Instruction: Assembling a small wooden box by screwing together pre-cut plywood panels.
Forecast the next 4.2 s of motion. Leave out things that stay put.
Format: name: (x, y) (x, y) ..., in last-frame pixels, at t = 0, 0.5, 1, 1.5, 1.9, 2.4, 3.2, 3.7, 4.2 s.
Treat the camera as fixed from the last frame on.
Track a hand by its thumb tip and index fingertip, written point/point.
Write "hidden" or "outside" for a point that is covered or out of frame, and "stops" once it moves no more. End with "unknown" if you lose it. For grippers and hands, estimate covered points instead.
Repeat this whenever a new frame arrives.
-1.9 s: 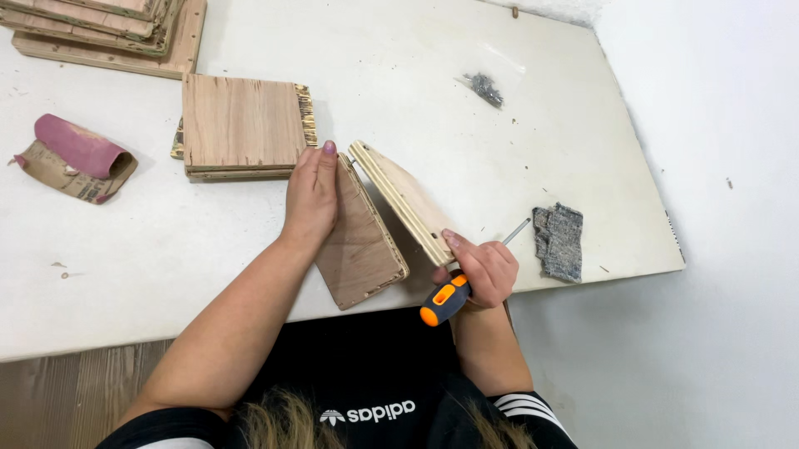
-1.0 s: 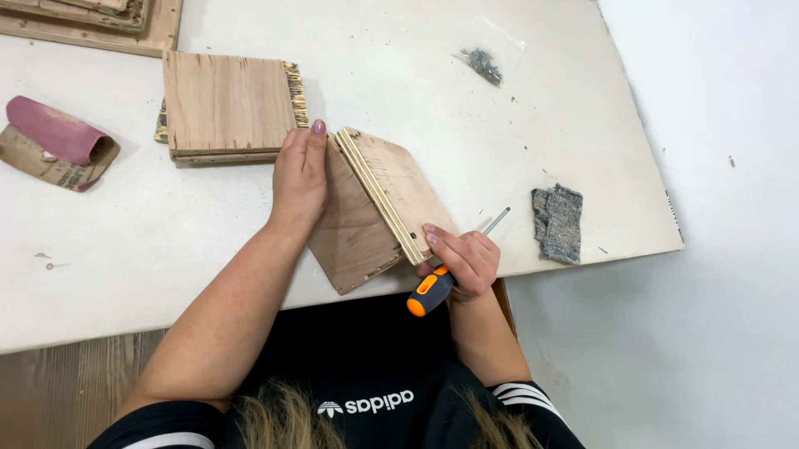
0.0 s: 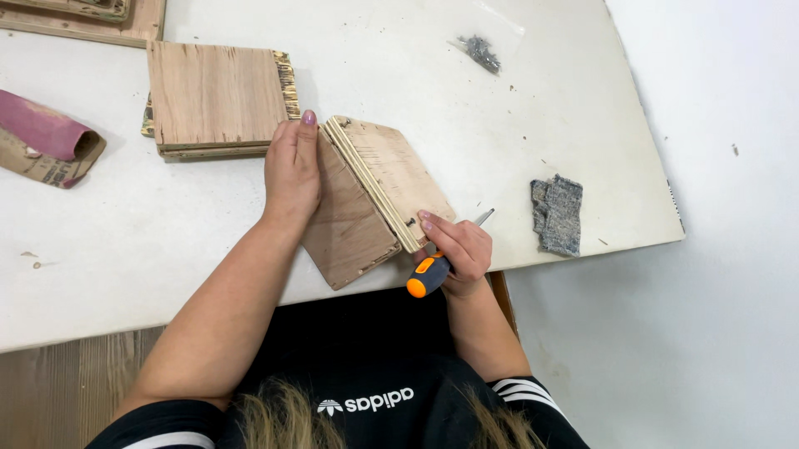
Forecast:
black and orange screwdriver: (438, 266) (445, 255) (448, 251) (450, 254) (530, 245) (612, 162) (601, 158) (595, 133) (598, 137)
pale plywood panel with two screws: (390, 181) (393, 173) (404, 175) (412, 177) stops
left hand: (301, 113)/(319, 146) (313, 109)/(327, 142) (339, 108)/(343, 143) (364, 103)/(372, 108) (364, 107)/(373, 109) (362, 110)/(372, 118) stops
right hand: (416, 237)/(419, 224) (420, 233)/(424, 217) (421, 231)/(429, 216) (421, 232)/(428, 218) (507, 260)/(533, 220) (690, 148)/(638, 132) (677, 145)/(624, 132) (664, 115)/(667, 51) (650, 106)/(735, 70)

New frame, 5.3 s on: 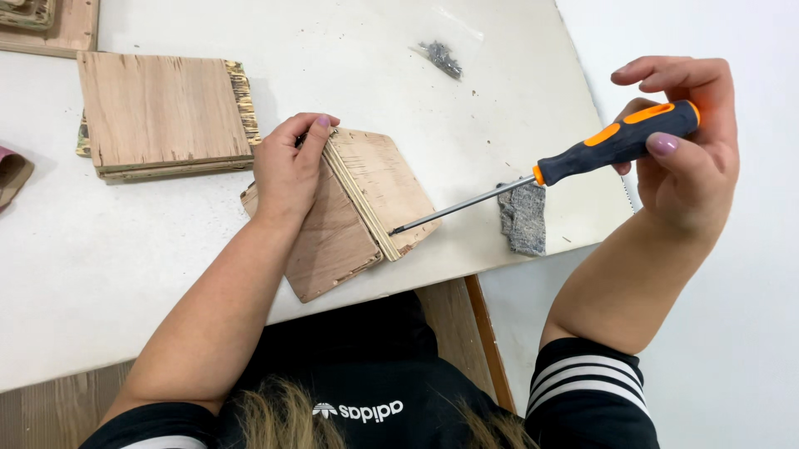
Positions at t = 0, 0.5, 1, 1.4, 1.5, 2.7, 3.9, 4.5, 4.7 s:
black and orange screwdriver: (564, 166) (569, 169) (568, 174) (569, 176) (570, 174) (555, 149) stops
left hand: (325, 118)/(336, 126) (338, 120)/(332, 120) (336, 141)/(326, 116) (335, 141)/(325, 116) (336, 140)/(325, 117) (339, 137)/(333, 127) (335, 134)/(331, 125) stops
right hand: (652, 139)/(655, 93) (651, 162)/(628, 114) (638, 173)/(652, 119) (650, 174)/(714, 93) (650, 173)/(709, 94) (631, 117)/(631, 62) (632, 81)/(640, 97) (627, 103)/(640, 72) (639, 56)/(653, 103)

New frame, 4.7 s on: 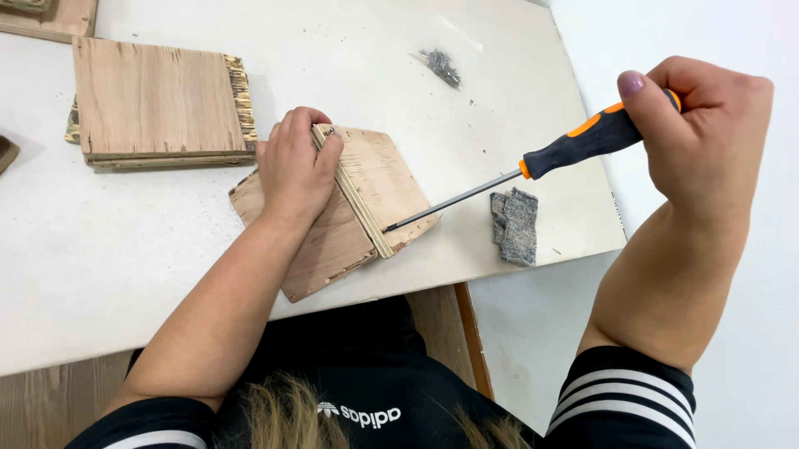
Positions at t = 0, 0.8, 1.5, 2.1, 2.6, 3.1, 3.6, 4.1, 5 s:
black and orange screwdriver: (547, 158) (549, 157) (549, 151) (539, 144) (534, 144) (535, 155) (538, 152) (536, 145) (590, 76)
right hand: (632, 78)/(644, 124) (615, 93)/(636, 121) (635, 64)/(648, 102) (606, 140)/(614, 81) (611, 120)/(595, 79) (609, 72)/(607, 125) (621, 76)/(631, 106) (623, 114)/(627, 69) (708, 25)/(659, 38)

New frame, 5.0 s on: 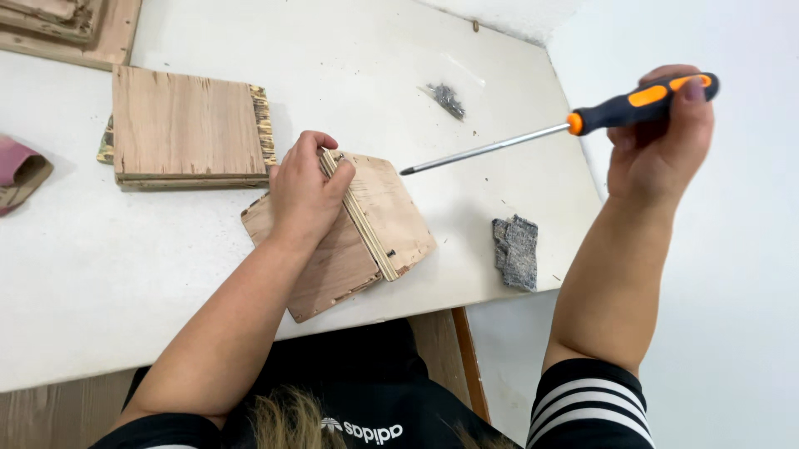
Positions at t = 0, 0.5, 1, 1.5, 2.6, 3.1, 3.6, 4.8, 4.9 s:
black and orange screwdriver: (587, 120) (484, 90) (477, 86) (466, 61) (468, 72) (466, 70) (464, 67) (474, 72) (473, 74)
right hand: (692, 83)/(649, 90) (549, 45)/(534, 61) (539, 35)/(529, 52) (551, 21)/outside outside/(587, 27) outside/(556, 5) (554, 21)/outside (565, 1)/outside (562, 4)/outside

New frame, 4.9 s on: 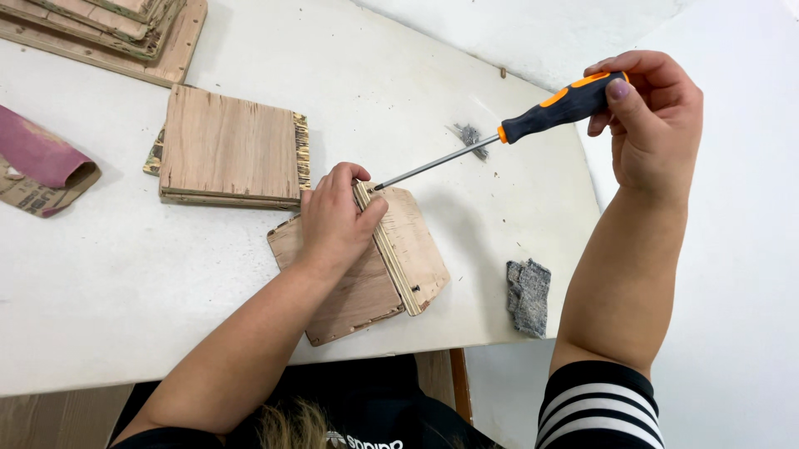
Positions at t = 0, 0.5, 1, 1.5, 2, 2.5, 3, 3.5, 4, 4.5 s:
black and orange screwdriver: (514, 130) (511, 129) (510, 128) (508, 120) (503, 114) (498, 112) (498, 110) (499, 110) (502, 119) (501, 119)
right hand: (609, 80)/(605, 71) (602, 78)/(598, 70) (603, 78)/(599, 70) (593, 63)/(591, 59) (592, 67)/(578, 46) (583, 18)/(612, 71) (574, 58)/(567, 43) (578, 55)/(555, 33) (592, 51)/(625, 80) (576, 51)/(587, 87)

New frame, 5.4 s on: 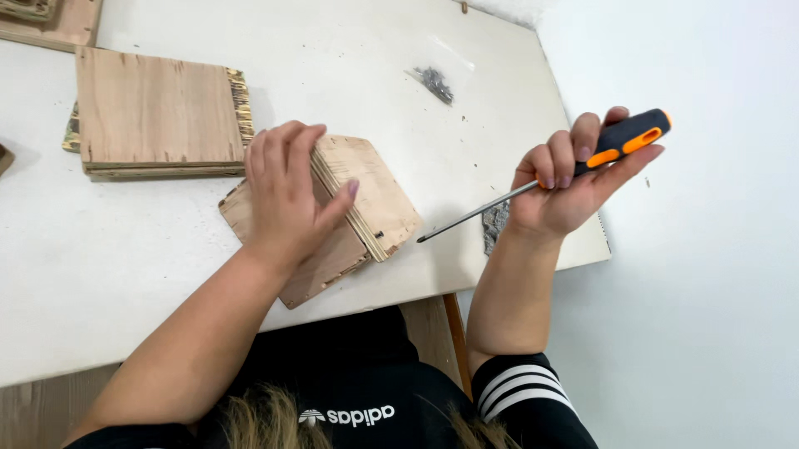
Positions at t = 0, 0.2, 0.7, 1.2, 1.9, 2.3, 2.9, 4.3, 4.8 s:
black and orange screwdriver: (568, 172) (554, 167) (424, 251) (418, 245) (448, 250) (460, 247) (487, 242) (564, 171) (538, 149)
darker plywood panel: (296, 231) (297, 220) (302, 230) (301, 236) (328, 258) (338, 256) (325, 245) (334, 248) (333, 248)
pale plywood panel with two screws: (363, 193) (358, 191) (357, 195) (357, 198) (375, 205) (387, 200) (374, 204) stops
left hand: (351, 178)/(321, 132) (382, 276)/(352, 194) (293, 156)/(288, 149) (324, 165)/(286, 171) (312, 176)/(322, 188) (328, 184)/(344, 187) (309, 164)/(317, 168) (336, 173)/(312, 180) (337, 172)/(311, 183)
right hand: (651, 158)/(618, 115) (645, 158)/(613, 117) (383, 263)/(386, 223) (382, 257)/(381, 226) (413, 259)/(416, 235) (429, 251)/(432, 231) (459, 254)/(466, 221) (643, 154)/(618, 114) (618, 106)/(591, 88)

